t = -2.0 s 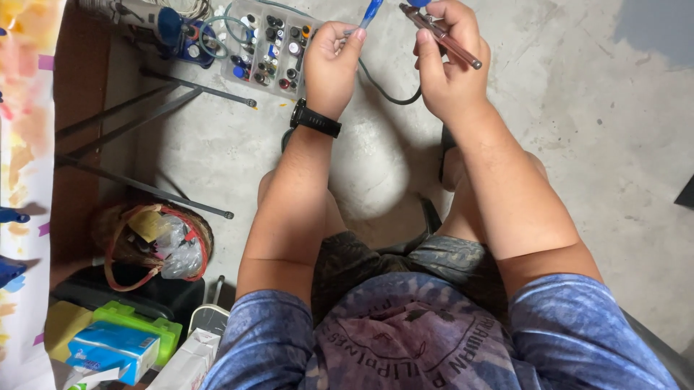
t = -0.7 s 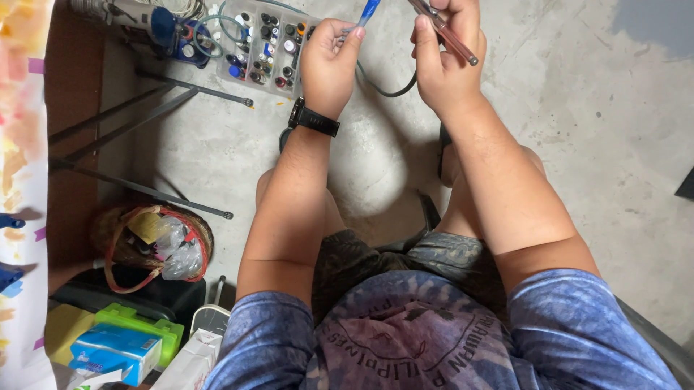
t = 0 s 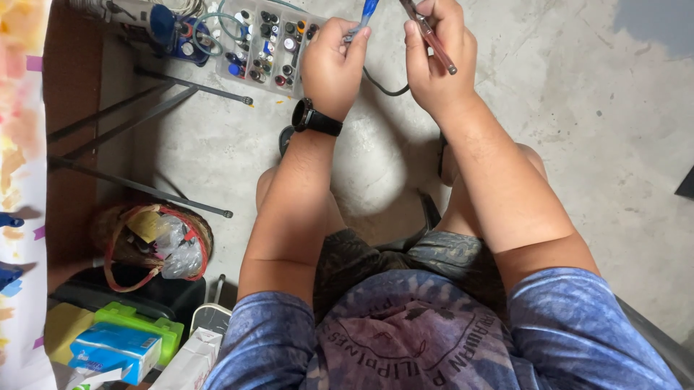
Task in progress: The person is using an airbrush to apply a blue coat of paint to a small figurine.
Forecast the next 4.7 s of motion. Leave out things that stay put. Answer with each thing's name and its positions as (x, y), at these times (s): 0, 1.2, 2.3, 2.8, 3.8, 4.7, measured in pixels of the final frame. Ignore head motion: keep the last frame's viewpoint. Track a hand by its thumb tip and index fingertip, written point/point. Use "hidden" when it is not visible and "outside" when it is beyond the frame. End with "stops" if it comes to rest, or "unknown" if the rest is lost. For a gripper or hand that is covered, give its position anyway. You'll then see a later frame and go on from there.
airbrush with red handle and blue paint cup: (427, 32) (437, 28) (440, 29) (426, 33) (420, 35) (411, 44)
blue figurine limb: (369, 9) (368, 11) (356, 13) (347, 8) (345, 13) (342, 12)
left hand: (364, 34)/(359, 33) (349, 27)/(352, 39) (339, 26)/(346, 39) (331, 20)/(343, 38) (331, 20)/(344, 42) (328, 14)/(343, 43)
right hand: (414, 26)/(423, 13) (421, 20)/(429, 11) (422, 20)/(432, 14) (410, 30)/(420, 20) (403, 30)/(411, 20) (395, 42)/(400, 23)

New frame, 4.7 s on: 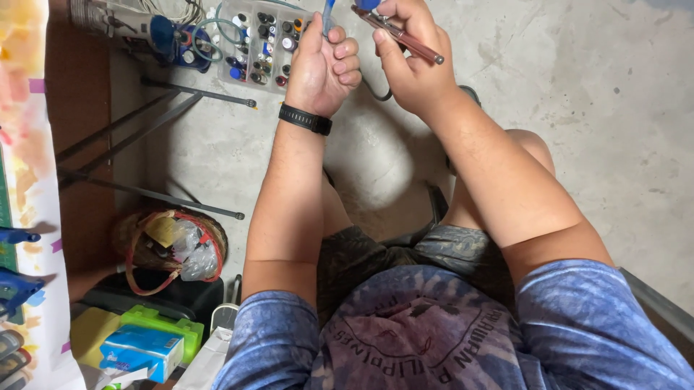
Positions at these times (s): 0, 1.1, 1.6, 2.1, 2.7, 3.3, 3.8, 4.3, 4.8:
airbrush with red handle and blue paint cup: (398, 35) (405, 27) (419, 33) (434, 3) outside outside outside outside outside
blue figurine limb: (329, 8) (333, 6) outside outside outside outside outside outside outside
left hand: (315, 11)/(332, 39) (319, 14)/(334, 42) (309, 4)/(322, 44) (306, 6)/(320, 47) (315, 10)/(336, 46) (325, 11)/(343, 48) (307, 9)/(321, 45) (329, 5)/(347, 36) (311, 14)/(318, 17)
right hand: (382, 34)/(385, 14) (389, 23)/(396, 12) (421, 28)/(397, 29) (415, 3)/outside outside outside outside outside outside

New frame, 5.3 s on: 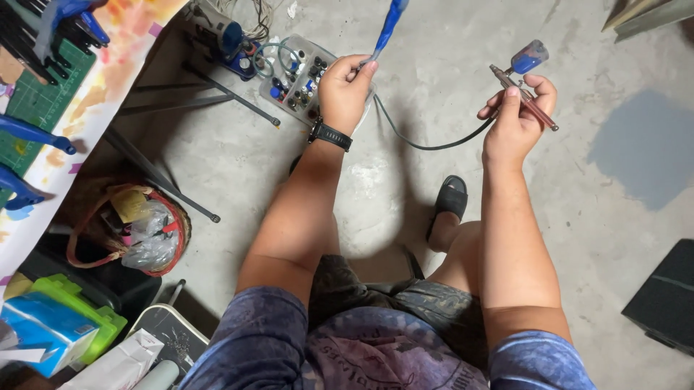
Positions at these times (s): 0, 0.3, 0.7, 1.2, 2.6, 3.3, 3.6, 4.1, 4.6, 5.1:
airbrush with red handle and blue paint cup: (522, 95) (517, 97) (476, 106) (467, 108) (467, 102) (452, 106) (451, 108) (447, 107) (448, 119) (446, 118)
blue figurine limb: (389, 26) (369, 23) (414, 48) (429, 60) outside outside outside outside stops
left hand: (371, 65)/(372, 58) (362, 58)/(363, 57) (397, 83)/(397, 80) (411, 94)/(409, 93) outside (2, 47)/outside (3, 47)/(3, 40) outside (173, 170)/(172, 163) (35, 46)/(40, 43)
right hand: (516, 88)/(526, 82) (510, 90)/(521, 82) (467, 101)/(477, 89) (457, 102)/(467, 96) (459, 100)/(461, 85) (443, 107)/(433, 99) (443, 108)/(433, 100) (439, 106)/(427, 102) (437, 117)/(425, 114) (438, 115)/(428, 111)

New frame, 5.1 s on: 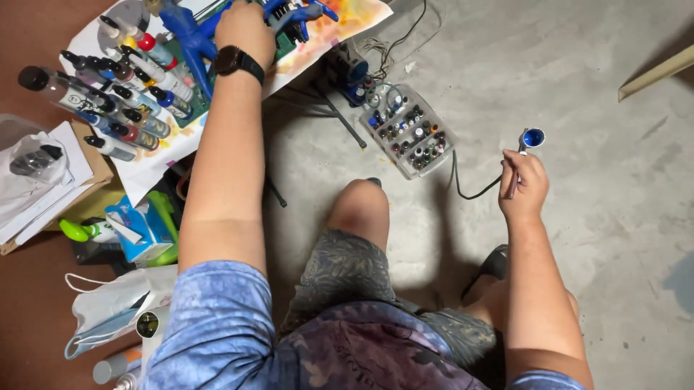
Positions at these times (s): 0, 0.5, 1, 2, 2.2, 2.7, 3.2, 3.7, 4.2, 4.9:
airbrush with red handle and blue paint cup: (517, 165) (522, 166) (544, 161) (572, 158) (566, 156) (558, 159) (555, 158) (564, 157) (564, 158) (573, 161)
blue figurine limb: (296, 15) (289, 11) (434, 49) (508, 120) (510, 123) stops
left hand: (257, 30)/(259, 29) (261, 30)/(257, 29) (403, 75)/(399, 65) (491, 142)/(496, 144) (490, 142)/(495, 146) (493, 148)/(498, 151) (494, 147)/(498, 150) (493, 148)/(497, 151) (493, 148)/(497, 151) (488, 143)/(493, 143)
right hand: (511, 161)/(503, 155) (513, 161)/(508, 154) (535, 156)/(532, 149) (564, 152)/(577, 147) (559, 150)/(570, 144) (550, 153)/(560, 151) (548, 153)/(558, 149) (557, 151)/(567, 149) (557, 152)/(567, 150) (565, 153)/(578, 152)

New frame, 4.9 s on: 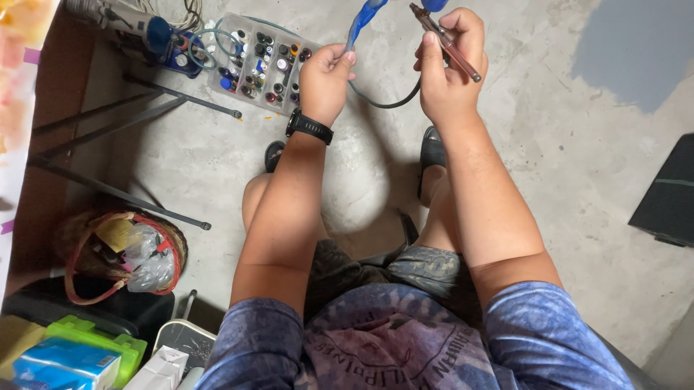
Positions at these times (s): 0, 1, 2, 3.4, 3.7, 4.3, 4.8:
airbrush with red handle and blue paint cup: (445, 42) (418, 55) (442, 59) (433, 61) (424, 65) (419, 66) (417, 66)
blue figurine limb: (363, 17) (362, 19) (344, 21) (348, 31) (350, 31) (350, 26) (346, 25)
left hand: (349, 54)/(355, 50) (350, 55)/(353, 50) (318, 43)/(324, 30) (305, 40)/(314, 28) (306, 41)/(314, 29) (313, 44)/(320, 31) (320, 42)/(322, 30)
right hand: (431, 36)/(444, 26) (404, 54)/(413, 44) (426, 55)/(438, 45) (417, 57)/(427, 49) (408, 62)/(420, 53) (403, 62)/(415, 53) (403, 63)/(414, 51)

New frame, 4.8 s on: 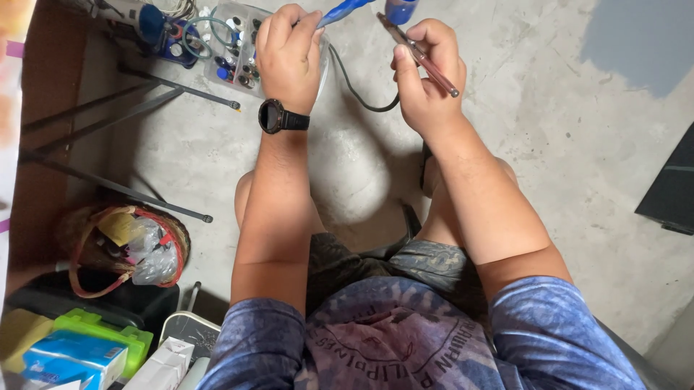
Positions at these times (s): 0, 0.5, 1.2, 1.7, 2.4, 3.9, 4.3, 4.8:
airbrush with red handle and blue paint cup: (416, 53) (414, 56) (417, 50) (417, 47) (416, 42) (402, 46) stops
left hand: (316, 29)/(318, 16) (320, 28)/(321, 17) (322, 30)/(321, 18) (320, 29)/(320, 18) (338, 37)/(339, 31) (333, 32)/(337, 34) (333, 31)/(338, 34) (334, 34)/(354, 36)
right hand: (402, 50)/(414, 38) (400, 52)/(414, 41) (400, 46)/(413, 36) (401, 42)/(414, 32) (400, 38)/(411, 32) (386, 43)/(396, 36) (382, 48)/(390, 39) (386, 48)/(392, 29)

